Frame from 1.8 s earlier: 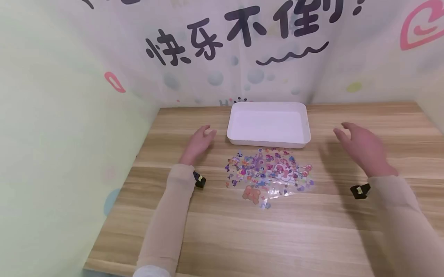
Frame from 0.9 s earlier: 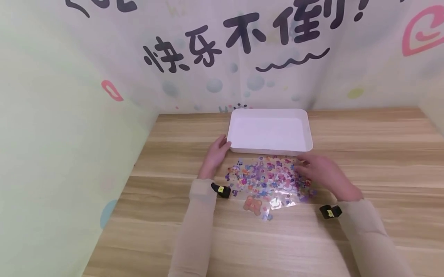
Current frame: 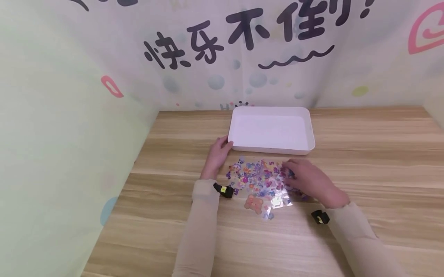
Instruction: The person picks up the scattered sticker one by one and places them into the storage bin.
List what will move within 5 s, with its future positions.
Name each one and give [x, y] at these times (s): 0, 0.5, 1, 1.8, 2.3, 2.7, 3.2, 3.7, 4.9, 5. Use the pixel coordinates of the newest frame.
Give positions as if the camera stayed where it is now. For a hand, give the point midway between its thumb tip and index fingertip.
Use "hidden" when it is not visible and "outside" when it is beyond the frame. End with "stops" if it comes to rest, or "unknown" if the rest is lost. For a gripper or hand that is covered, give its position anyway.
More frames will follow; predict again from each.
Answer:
clear sticker sheet with purple cartoon figures and round badges: [283, 178] [282, 178] [282, 178] [282, 179] [283, 177] [285, 170] [286, 157] [290, 142] [278, 126] [274, 125]
right hand: [282, 173] [282, 169] [283, 174] [284, 172] [291, 168] [297, 164] [307, 155] [315, 148] [295, 134] [291, 133]

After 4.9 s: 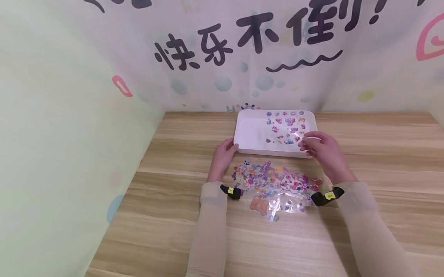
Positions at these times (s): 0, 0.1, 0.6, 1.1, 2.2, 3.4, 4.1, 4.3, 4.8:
clear sticker sheet with purple cartoon figures and round badges: [285, 129] [281, 127] [269, 123] [260, 124] [256, 128] [254, 133] stops
right hand: [302, 137] [298, 135] [282, 131] [273, 130] [267, 132] [265, 139] [267, 138] stops

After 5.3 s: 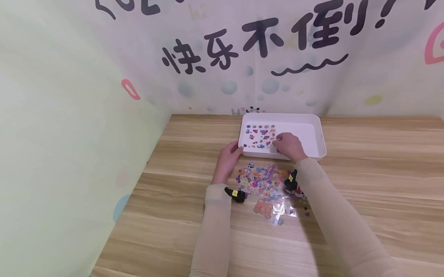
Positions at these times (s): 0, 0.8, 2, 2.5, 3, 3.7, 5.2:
right hand: [274, 141] [276, 135] [304, 138] [314, 146] [314, 152] [310, 166] [301, 185]

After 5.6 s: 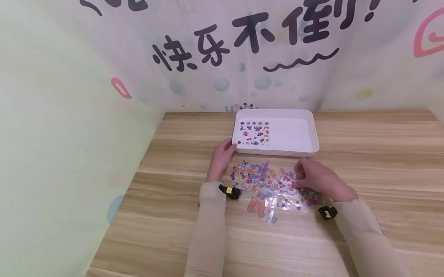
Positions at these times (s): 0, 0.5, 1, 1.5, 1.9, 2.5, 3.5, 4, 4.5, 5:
clear sticker sheet with small colorful stickers: [291, 190] [291, 190] [294, 188] [296, 186] [296, 185] [299, 182] [302, 176] [303, 165] [307, 147] [309, 136]
right hand: [294, 178] [296, 174] [302, 173] [302, 168] [302, 168] [306, 166] [318, 158] [322, 152] [333, 144] [335, 142]

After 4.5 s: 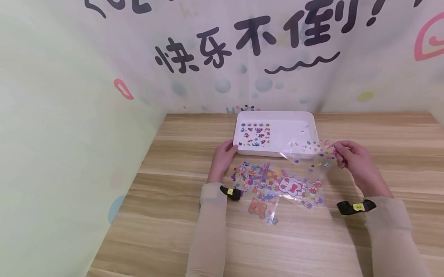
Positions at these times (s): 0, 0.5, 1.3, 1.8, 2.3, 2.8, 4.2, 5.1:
clear sticker sheet with small colorful stickers: [308, 148] [310, 138] [304, 132] [294, 130] [279, 128] [268, 128] [259, 131] [257, 135]
right hand: [334, 146] [336, 144] [319, 143] [307, 139] [291, 135] [281, 132] [269, 134] [268, 137]

